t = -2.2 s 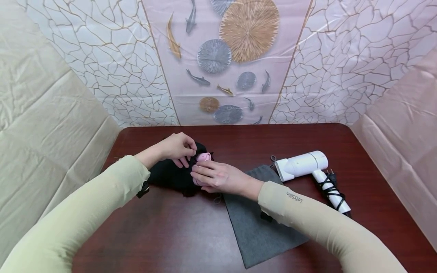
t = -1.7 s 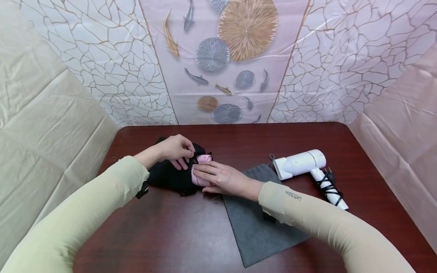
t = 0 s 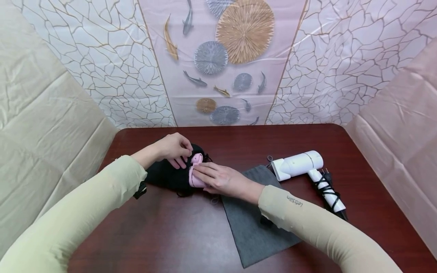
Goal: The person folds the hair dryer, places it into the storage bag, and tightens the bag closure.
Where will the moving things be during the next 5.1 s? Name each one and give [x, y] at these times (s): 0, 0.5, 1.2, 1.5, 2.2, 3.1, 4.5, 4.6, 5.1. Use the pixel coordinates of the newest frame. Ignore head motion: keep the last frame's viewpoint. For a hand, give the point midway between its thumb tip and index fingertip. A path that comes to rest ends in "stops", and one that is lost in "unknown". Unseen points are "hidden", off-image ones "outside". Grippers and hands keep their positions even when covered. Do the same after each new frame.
pink hair dryer: [195, 173] [195, 171] [199, 174] [200, 174] [197, 175] [197, 176] [190, 172] [190, 173] [185, 179]
black drawstring bag: [169, 174] [169, 171] [170, 173] [171, 173] [173, 168] [171, 156] [169, 150] [169, 150] [172, 157]
left hand: [196, 154] [196, 152] [197, 154] [198, 156] [199, 161] [194, 178] [194, 163] [193, 164] [178, 179]
right hand: [203, 179] [198, 174] [210, 168] [212, 162] [206, 159] [209, 160] [214, 161] stops

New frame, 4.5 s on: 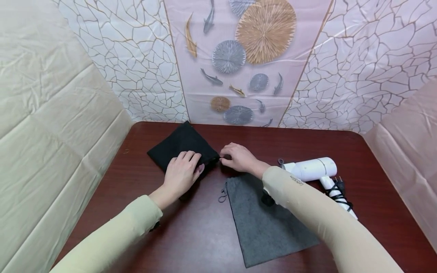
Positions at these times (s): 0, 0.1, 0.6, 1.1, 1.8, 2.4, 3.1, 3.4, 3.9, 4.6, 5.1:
pink hair dryer: [201, 168] [201, 169] [196, 175] [195, 177] [193, 175] [192, 171] [184, 156] [184, 159] [183, 156] hidden hidden
black drawstring bag: [182, 146] [182, 146] [184, 153] [185, 154] [188, 153] [187, 152] [188, 144] [188, 146] [188, 145] [188, 151] [190, 153]
left hand: [205, 159] [204, 161] [189, 174] [185, 186] [179, 181] [180, 177] [166, 161] [161, 161] [149, 157] [140, 152] [148, 140]
right hand: [225, 159] [224, 159] [225, 161] [226, 164] [228, 165] [225, 165] [226, 147] [229, 146] [242, 148] [252, 160] [241, 151]

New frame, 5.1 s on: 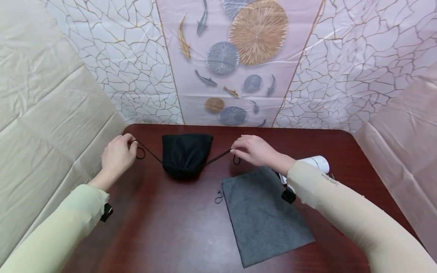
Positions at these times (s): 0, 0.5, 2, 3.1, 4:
white hair dryer with black cord: [314, 165] [314, 165] [314, 165] [314, 165] [304, 168]
left hand: [142, 142] [154, 152] [200, 160] [211, 170] [211, 174]
right hand: [236, 151] [233, 153] [276, 170] [329, 186] [333, 186]

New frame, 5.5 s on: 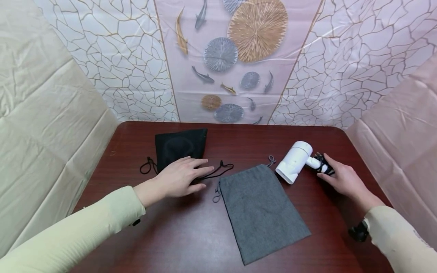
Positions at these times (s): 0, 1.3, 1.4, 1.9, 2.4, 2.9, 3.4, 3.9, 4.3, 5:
white hair dryer with black cord: [300, 160] [227, 178] [223, 181] [217, 189] [218, 191] [221, 192] [223, 192] stops
left hand: [214, 177] [203, 190] [203, 192] [204, 197] [212, 201] [223, 202] [224, 203] stops
right hand: [323, 163] [251, 167] [247, 168] [236, 174] [238, 174] [252, 173] [253, 174] [252, 173] [252, 172] [246, 163]

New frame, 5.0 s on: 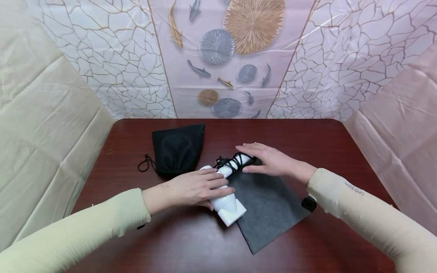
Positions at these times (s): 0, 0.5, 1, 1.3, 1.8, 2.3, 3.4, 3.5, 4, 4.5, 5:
white hair dryer with black cord: [224, 186] [221, 178] [218, 176] [217, 174] [220, 168] [221, 163] [229, 160] [229, 159] [229, 167] [216, 183] [208, 192]
left hand: [226, 199] [223, 192] [220, 189] [220, 185] [224, 178] [226, 173] [235, 167] [235, 166] [236, 173] [223, 189] [215, 199]
right hand: [245, 159] [237, 151] [237, 148] [234, 147] [236, 145] [240, 139] [246, 146] [245, 145] [249, 146] [255, 162] [256, 181]

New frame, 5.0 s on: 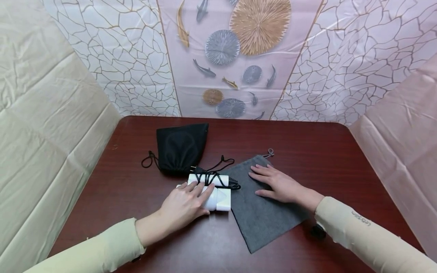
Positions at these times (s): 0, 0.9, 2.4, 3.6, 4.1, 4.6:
white hair dryer with black cord: [210, 190] [214, 187] [216, 189] hidden [214, 171] [216, 171]
gray drawstring bag: [265, 202] [286, 192] [285, 192] [284, 188] [290, 186] [285, 180]
right hand: [257, 182] [277, 176] [267, 173] [258, 177] [265, 169] [256, 174]

